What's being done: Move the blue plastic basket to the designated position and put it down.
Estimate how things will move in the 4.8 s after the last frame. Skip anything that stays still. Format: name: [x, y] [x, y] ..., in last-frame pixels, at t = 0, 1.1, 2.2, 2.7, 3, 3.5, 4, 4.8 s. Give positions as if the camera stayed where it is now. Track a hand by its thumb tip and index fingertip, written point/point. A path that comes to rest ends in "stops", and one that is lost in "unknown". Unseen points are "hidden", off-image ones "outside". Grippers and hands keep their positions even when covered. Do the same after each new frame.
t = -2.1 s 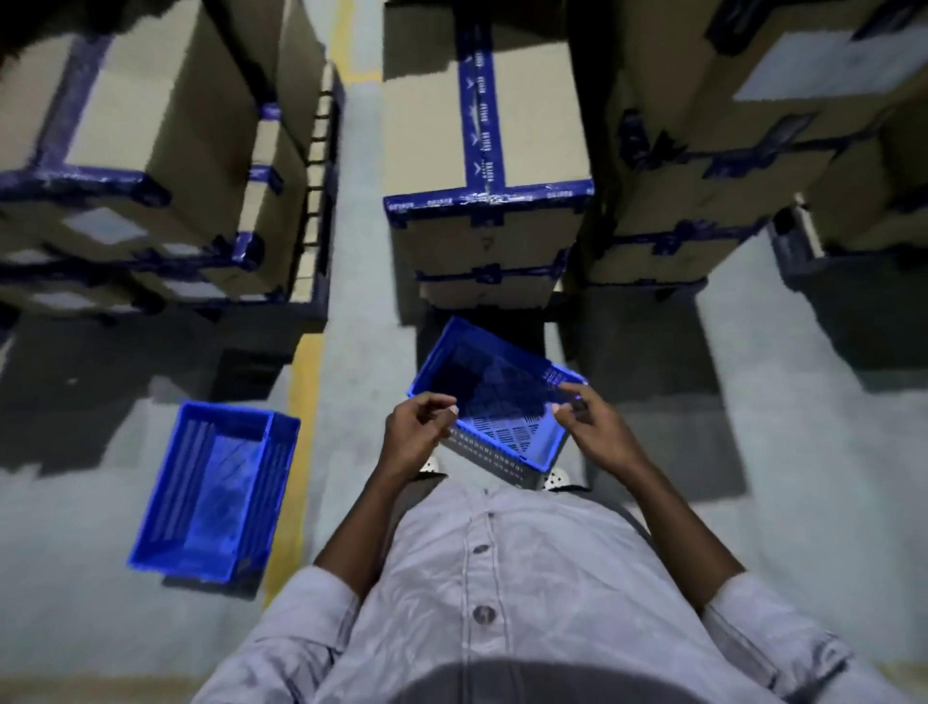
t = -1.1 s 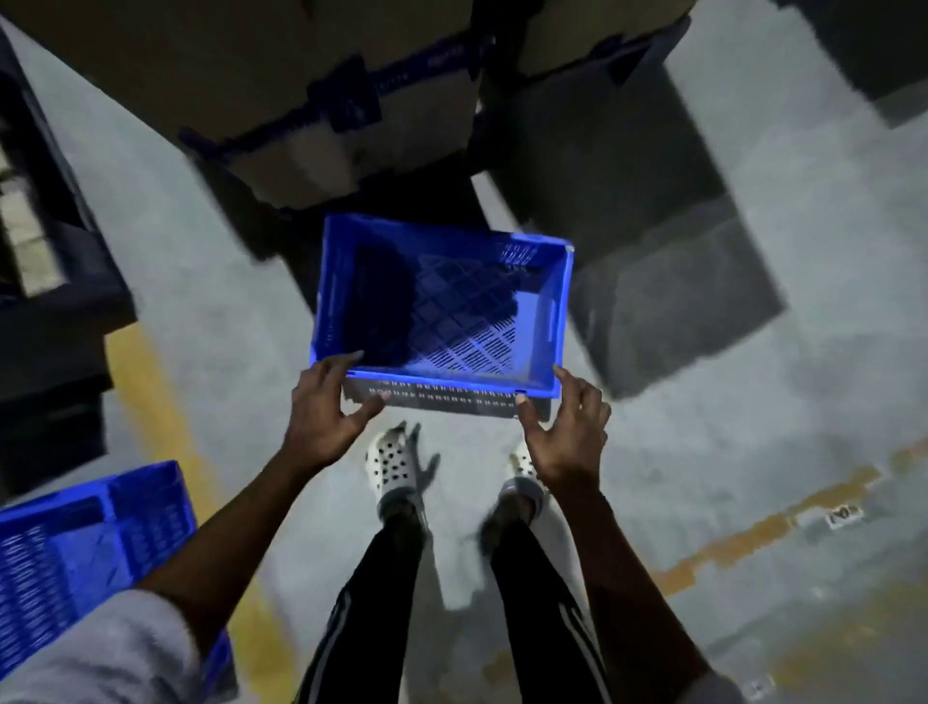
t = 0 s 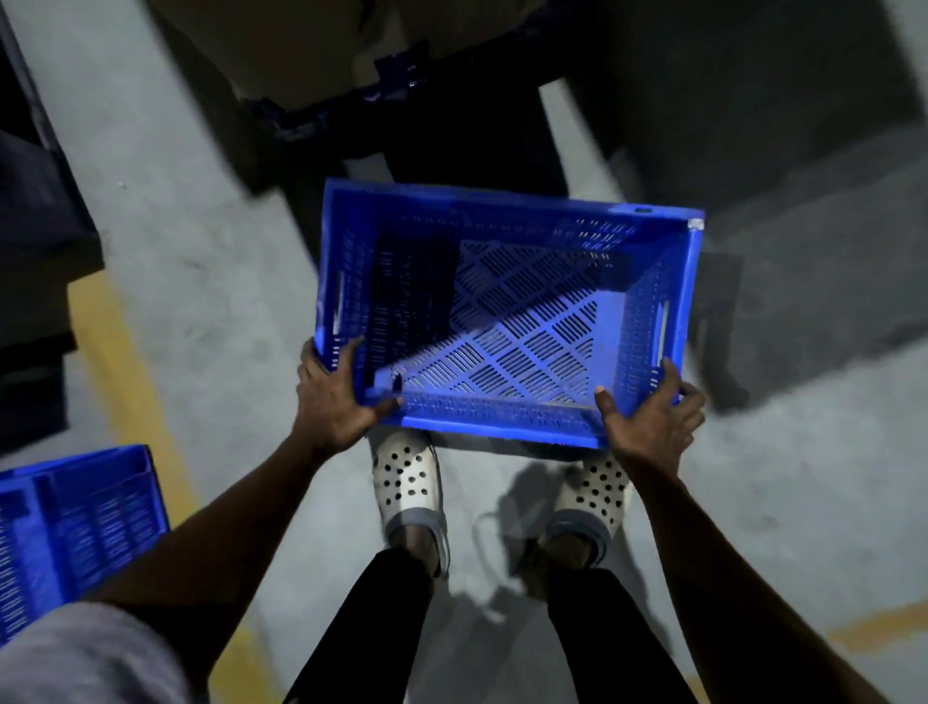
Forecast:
blue plastic basket with white corner mark: [505, 319] [521, 365] hidden hidden hidden hidden hidden hidden
left hand: [406, 393]/[358, 336] [303, 286]/[303, 305] unknown
right hand: [598, 390]/[664, 364] [799, 317]/[768, 335] unknown

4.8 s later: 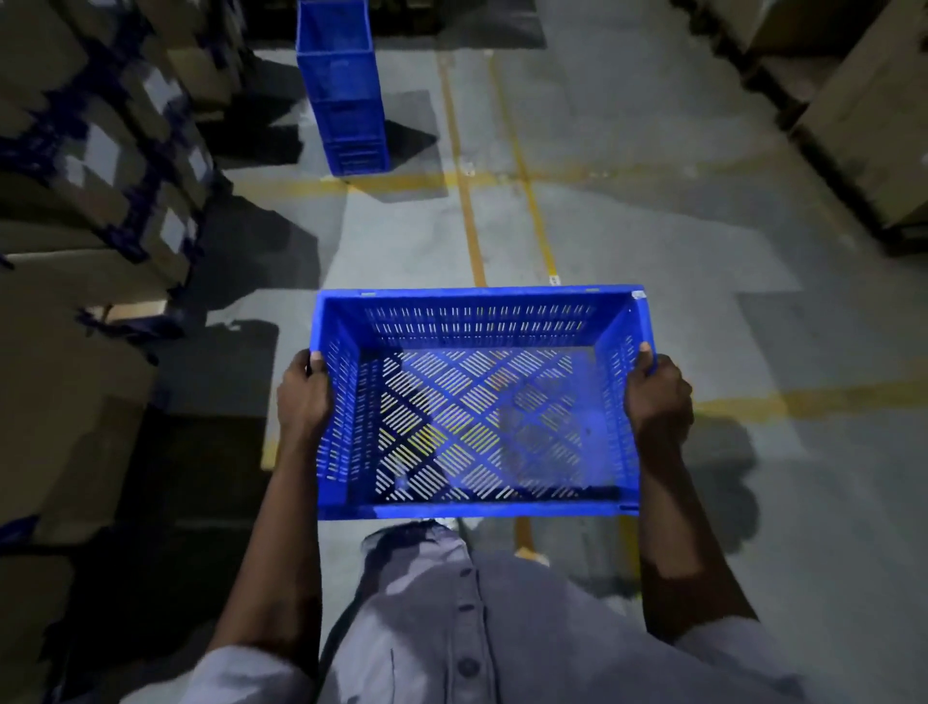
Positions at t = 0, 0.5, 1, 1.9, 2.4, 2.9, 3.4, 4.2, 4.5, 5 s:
blue plastic basket with white corner mark: [480, 406] [478, 242] [474, 113] [416, 7] outside outside outside outside stops
left hand: [319, 345]/[328, 353] [363, 189]/[367, 206] [369, 77]/[370, 96] outside/[338, 8] outside outside/[278, 0] [316, 15]/[321, 33] [322, 26]/[325, 42] [318, 24]/[322, 41] [307, 22]/[313, 36]
right hand: [650, 341]/[650, 363] [605, 194]/[608, 220] [573, 63]/[577, 89] outside outside outside outside outside outside outside

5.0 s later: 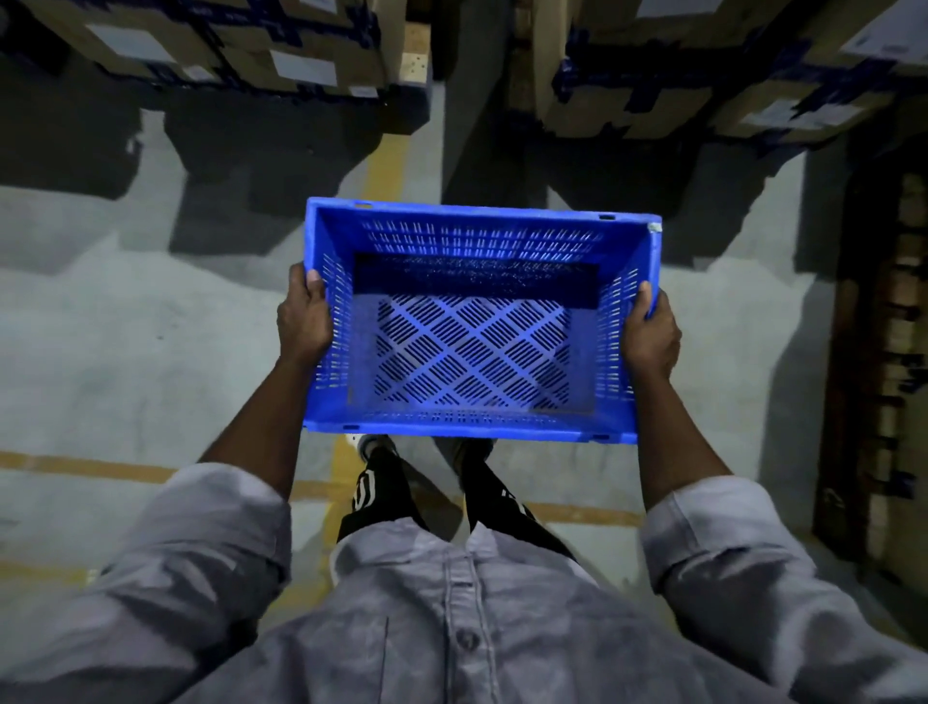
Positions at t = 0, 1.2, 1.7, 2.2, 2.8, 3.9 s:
blue plastic basket with white corner mark: [477, 325] [475, 303] [473, 316] [474, 324] [478, 321] [481, 314]
left hand: [313, 267]/[316, 279] [312, 242]/[310, 255] [313, 254]/[310, 263] [320, 369]/[303, 371] [324, 372]/[318, 358] [318, 357]/[308, 332]
right hand: [651, 279]/[647, 287] [640, 268]/[650, 283] [637, 282]/[644, 298] [637, 393]/[651, 383] [648, 389]/[659, 357] [644, 384]/[652, 362]

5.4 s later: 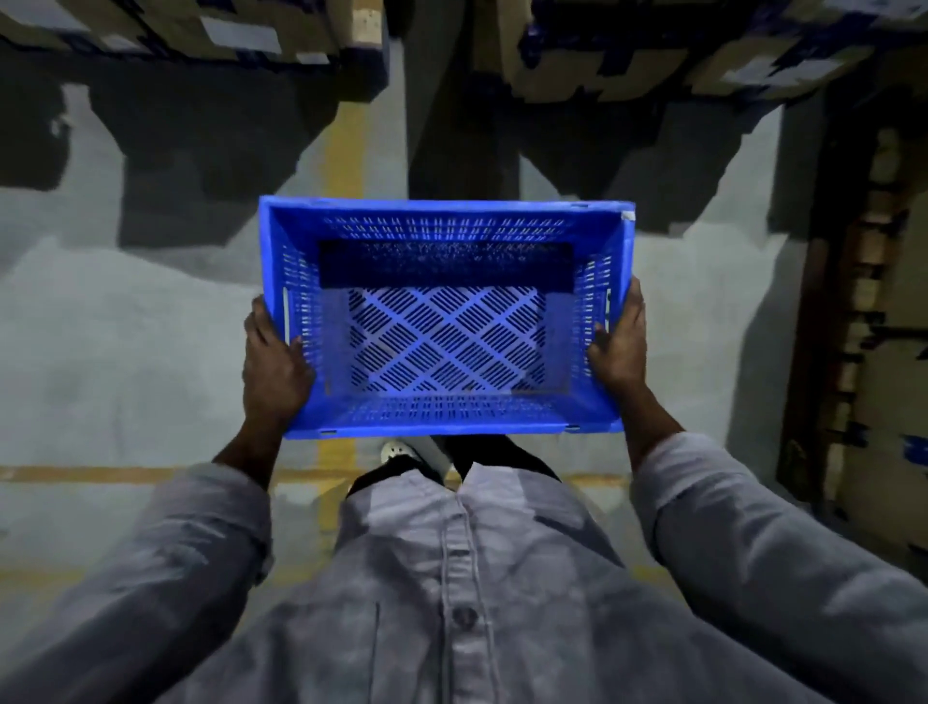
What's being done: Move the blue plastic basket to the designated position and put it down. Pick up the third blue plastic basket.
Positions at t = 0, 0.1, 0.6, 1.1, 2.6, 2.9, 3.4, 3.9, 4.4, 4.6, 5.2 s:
blue plastic basket with white corner mark: [448, 319] [448, 316] [448, 319] [445, 328] [314, 437] [314, 437] hidden hidden hidden hidden hidden
left hand: [300, 341]/[259, 298] [300, 337]/[257, 297] [301, 334]/[256, 297] [293, 338]/[248, 299] [130, 644]/[121, 638] outside outside outside outside outside outside
right hand: [597, 326]/[633, 281] [600, 318]/[635, 279] [596, 325]/[631, 272] [600, 322]/[632, 272] [133, 608]/[81, 584] outside outside outside outside outside outside

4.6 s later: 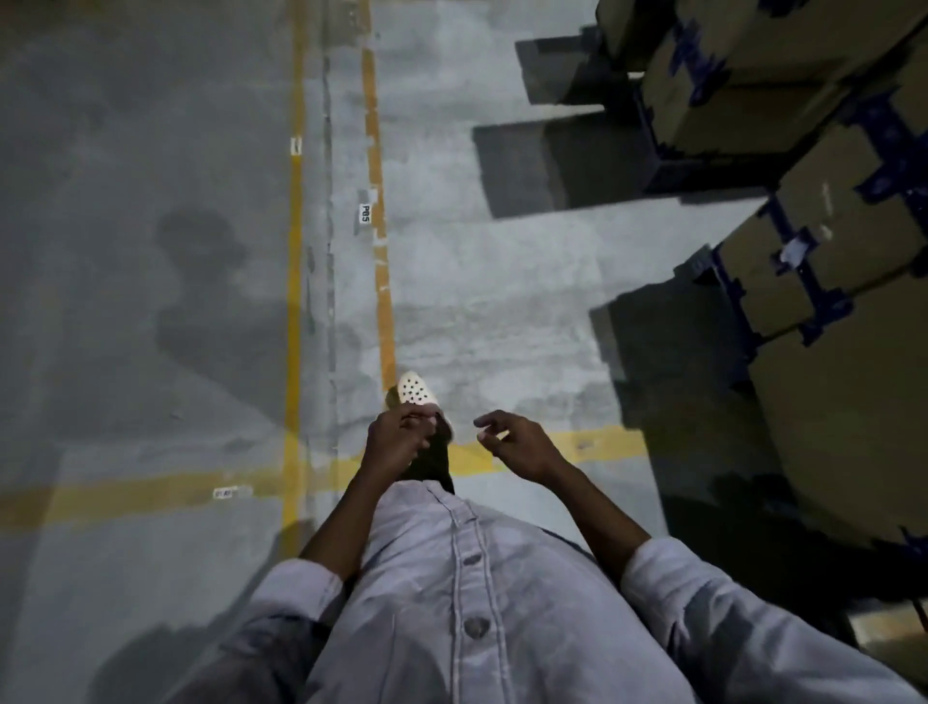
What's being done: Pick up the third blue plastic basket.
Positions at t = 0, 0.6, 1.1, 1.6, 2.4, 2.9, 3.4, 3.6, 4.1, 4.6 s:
left hand: [428, 421]/[434, 414] [410, 178]/[414, 175] [429, 19]/[431, 18] outside outside outside outside outside outside outside
right hand: [481, 432]/[478, 422] [463, 163]/[461, 165] [468, 4]/[468, 11] outside outside outside outside outside outside outside

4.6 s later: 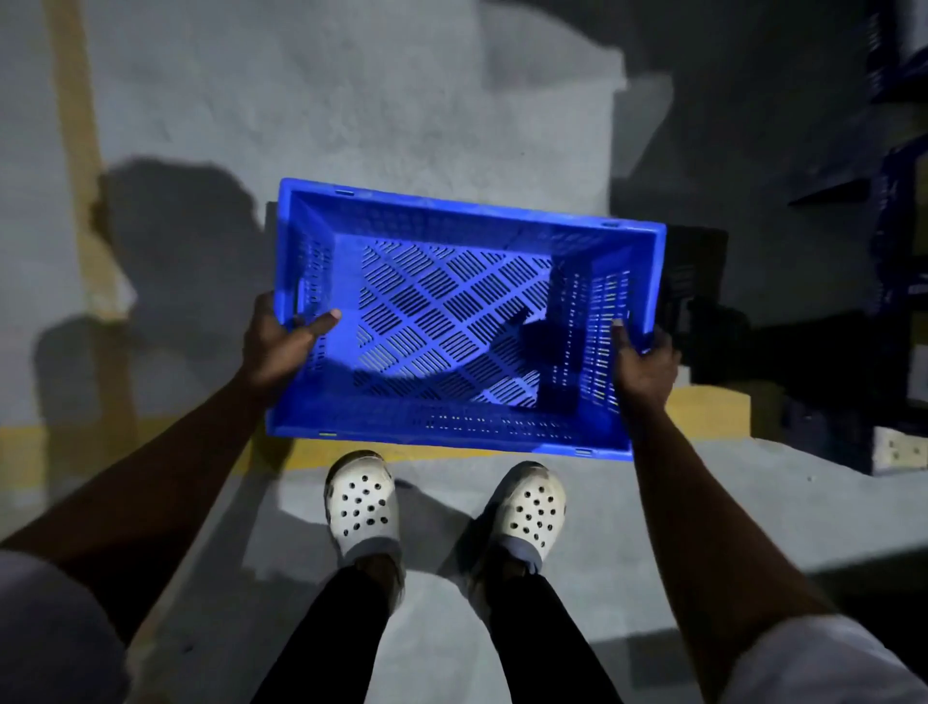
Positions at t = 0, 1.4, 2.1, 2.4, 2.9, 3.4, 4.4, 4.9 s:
blue plastic basket: [464, 322] outside hidden hidden hidden hidden hidden hidden

